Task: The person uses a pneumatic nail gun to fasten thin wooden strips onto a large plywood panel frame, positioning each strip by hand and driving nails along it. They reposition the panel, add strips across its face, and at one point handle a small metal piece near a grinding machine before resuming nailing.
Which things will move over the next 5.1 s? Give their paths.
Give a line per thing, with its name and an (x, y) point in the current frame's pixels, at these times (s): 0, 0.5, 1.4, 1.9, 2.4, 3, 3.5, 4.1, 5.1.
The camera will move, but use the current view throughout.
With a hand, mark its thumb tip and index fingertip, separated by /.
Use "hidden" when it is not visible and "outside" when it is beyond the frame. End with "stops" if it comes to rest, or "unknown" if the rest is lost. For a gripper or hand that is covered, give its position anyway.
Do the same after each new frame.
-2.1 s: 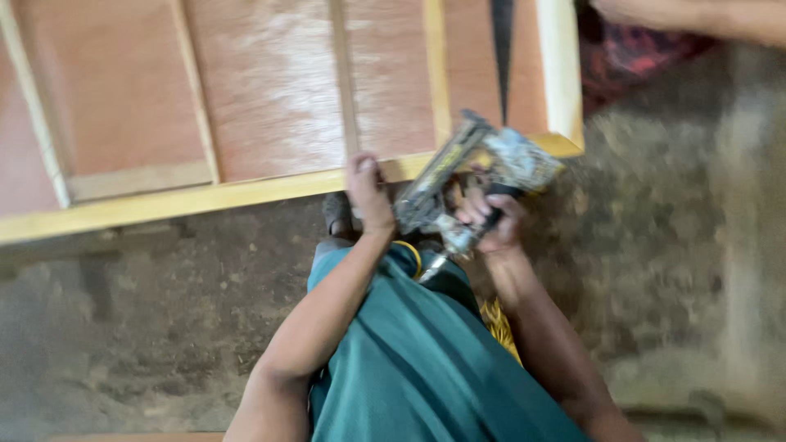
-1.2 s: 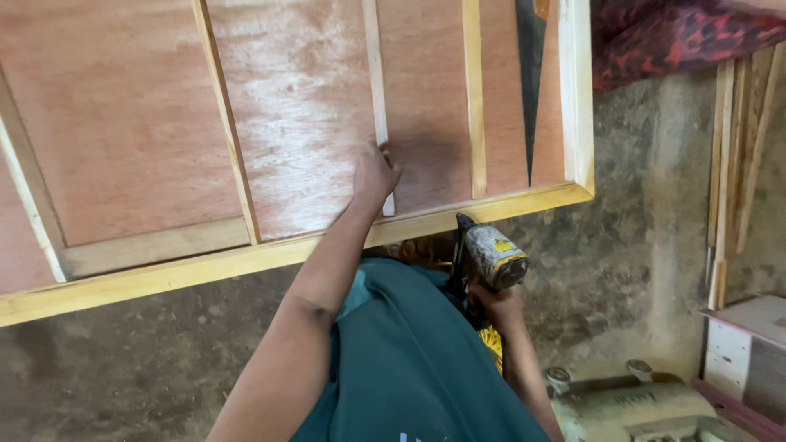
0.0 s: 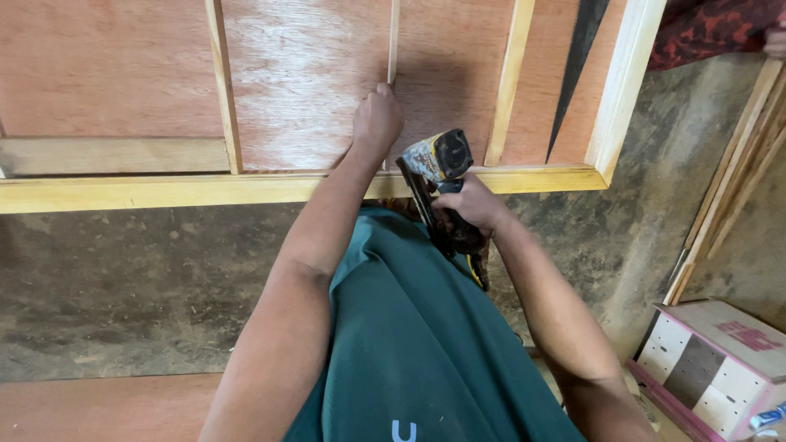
pneumatic nail gun: (438, 179) (436, 178) (432, 170) (431, 169) (430, 169) (443, 173) (441, 167) (440, 168) (382, 138)
thin brown wooden strip: (394, 43) (394, 48) (391, 58) (391, 61) (390, 62) (390, 61) (385, 73) stops
left hand: (390, 94)/(385, 94) (392, 94)/(388, 94) (393, 96)/(389, 94) (393, 95)/(390, 94) (392, 94)/(389, 93) (399, 94)/(387, 91) (411, 204)/(405, 211) (416, 206)/(414, 216) (440, 156)/(459, 156)
right hand: (436, 202)/(435, 197) (433, 200)/(436, 202) (429, 193)/(430, 192) (429, 193)/(429, 192) (427, 193)/(431, 194) (439, 194)/(442, 194) (446, 178)/(445, 185) (448, 181)/(437, 186) (356, 146)/(389, 156)

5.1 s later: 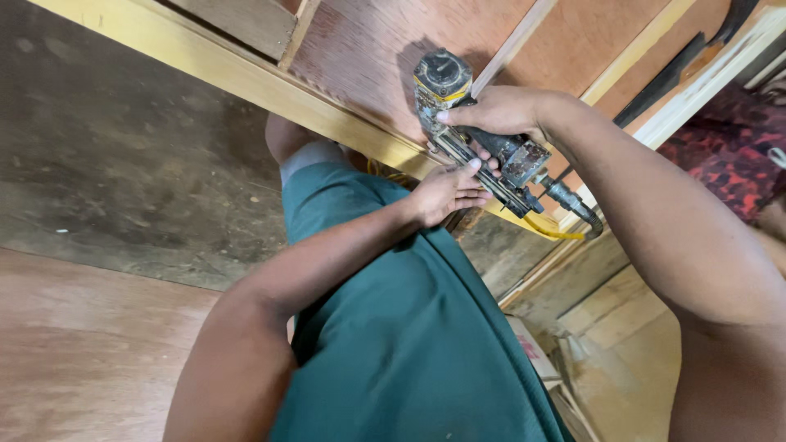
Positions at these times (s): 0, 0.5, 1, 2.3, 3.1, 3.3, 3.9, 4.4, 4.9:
pneumatic nail gun: (469, 129) (474, 127) (494, 177) (458, 279) (505, 254) (521, 232) (536, 212) (545, 211) (548, 213)
thin pale wooden strip: (636, 52) (636, 52) (636, 52) (599, 109) (607, 127) (607, 130) stops
left hand: (477, 162)/(489, 168) (477, 166)/(488, 177) (466, 201)/(462, 204) (521, 137)/(519, 116) (532, 141)/(523, 114) (532, 140)/(530, 116) (529, 141)/(531, 121) (528, 142)/(529, 120) (533, 144)/(524, 122)
right hand: (439, 120)/(461, 148) (443, 121)/(470, 150) (477, 193)/(477, 199) (447, 288)/(450, 280) (496, 264)/(492, 265) (514, 242)/(511, 242) (525, 225)/(523, 225) (537, 223)/(534, 222) (542, 227)/(539, 220)

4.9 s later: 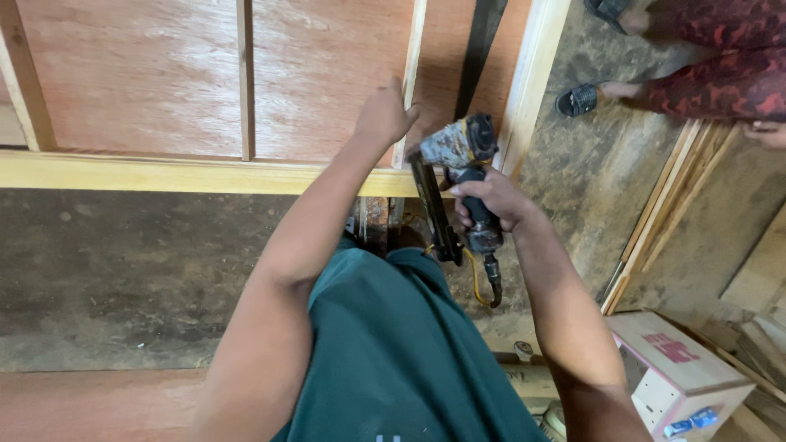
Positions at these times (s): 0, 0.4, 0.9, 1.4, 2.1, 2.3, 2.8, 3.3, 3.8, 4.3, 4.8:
pneumatic nail gun: (457, 172) (452, 170) (448, 172) (442, 156) (427, 156) (486, 199) (553, 354) (553, 438) (568, 440) outside outside
thin pale wooden strip: (415, 52) (416, 73) stops
left hand: (418, 107)/(396, 91) (419, 215)/(421, 218) (418, 214)/(420, 219) (443, 200)/(449, 204) (450, 192)/(459, 200) (463, 231)/(458, 214) (524, 350)/(543, 334) (560, 395)/(570, 388) (629, 389)/(629, 384) (625, 398)/(624, 392) (648, 435)/(649, 427)
right hand: (456, 191)/(454, 185) (463, 184)/(446, 185) (459, 184)/(444, 189) (431, 155)/(441, 181) (416, 159)/(440, 185) (478, 217)/(471, 209) (551, 352)/(549, 334) outside/(549, 429) outside outside outside

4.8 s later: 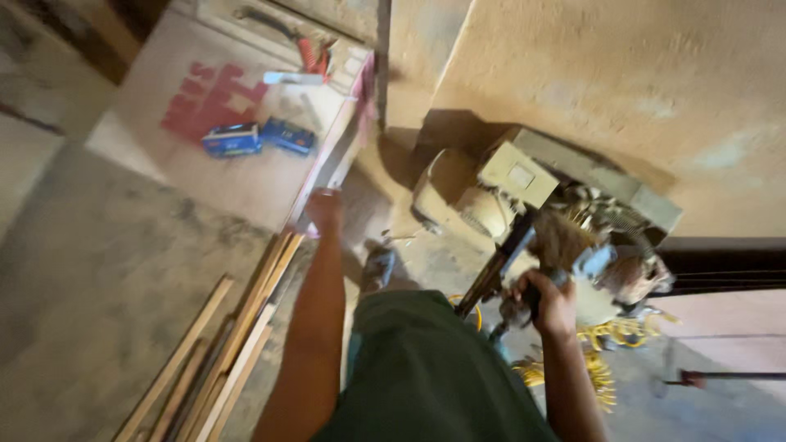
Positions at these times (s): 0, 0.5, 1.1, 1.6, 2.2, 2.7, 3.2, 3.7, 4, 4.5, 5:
pneumatic nail gun: (540, 264) (555, 292) (531, 284) (532, 289) (526, 287) (510, 284) (526, 325) (555, 441) outside outside outside
strip of metal nails: hidden hidden hidden hidden (322, 202) (432, 247) (426, 337) (481, 423) outside outside outside
left hand: (337, 178)/(328, 183) (323, 160)/(320, 168) (408, 223)/(405, 228) (442, 178)/(438, 183) (319, 217)/(321, 219) (404, 256)/(397, 257) (423, 306)/(418, 307) (483, 399)/(484, 405) outside outside outside
right hand: (531, 272)/(525, 276) (542, 307)/(548, 280) (503, 304)/(507, 301) (504, 298)/(505, 298) (515, 297)/(517, 284) (505, 296)/(496, 293) (506, 330)/(521, 315) (537, 438)/(547, 430) outside outside outside

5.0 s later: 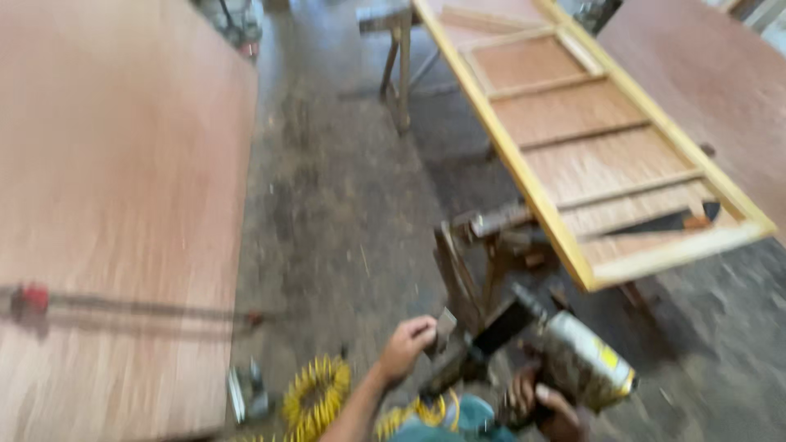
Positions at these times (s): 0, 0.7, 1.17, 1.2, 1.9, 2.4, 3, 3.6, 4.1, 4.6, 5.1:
pneumatic nail gun: (547, 359) (465, 168) (424, 104) (423, 97) (394, 58) (405, 24) (434, 22) outside outside (463, 11) (478, 8)
strip of metal nails: (441, 329) (409, 191) (384, 127) (385, 119) (364, 77) (375, 28) (409, 3) outside (436, 1) (468, 14) (472, 13)
left hand: (435, 335)/(442, 341) (403, 192)/(402, 193) (380, 126)/(380, 127) (380, 118)/(380, 119) (360, 75)/(360, 76) (372, 27)/(372, 29) (407, 1)/(407, 3) outside outside (466, 10)/(467, 11) (469, 10)/(467, 9)
right hand: (541, 388)/(521, 343) (466, 180)/(452, 172) (421, 112)/(417, 105) (419, 106)/(415, 99) (391, 66)/(389, 62) (401, 30)/(400, 29) (422, 27)/(424, 28) outside outside (454, 10)/(458, 13) (470, 8)/(474, 6)

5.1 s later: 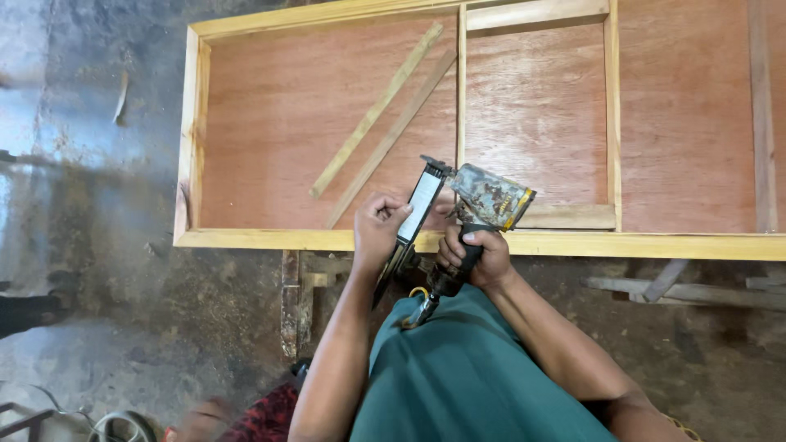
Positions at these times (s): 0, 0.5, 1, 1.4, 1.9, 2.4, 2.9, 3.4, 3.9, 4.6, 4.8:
pneumatic nail gun: (467, 215) (452, 213) (481, 219) (450, 211) (440, 207) (453, 199) (470, 261) (463, 222) (438, 185) (454, 201) (452, 201)
thin yellowish wooden strip: (377, 109) (377, 109) (377, 109) (377, 109) (377, 109) (377, 109) (375, 107) (298, 114) (237, 112) (255, 122) (258, 122)
left hand: (410, 208)/(405, 211) (409, 196)/(408, 201) (335, 255)/(361, 252) (319, 268)/(349, 253) (347, 232)/(377, 222) (366, 197)/(391, 199) (355, 185)/(343, 160) (297, 195)/(293, 182) (259, 181)/(250, 176) (274, 197)/(263, 185) (275, 198)/(267, 187)
right hand: (473, 237)/(441, 212) (459, 230)/(451, 242) (494, 223)/(474, 201) (456, 216)/(437, 203) (442, 220)/(430, 215) (447, 215)/(436, 209) (468, 269)/(472, 239) (484, 207)/(479, 184) (450, 166)/(443, 149) (456, 208)/(451, 189) (455, 203)/(454, 203)

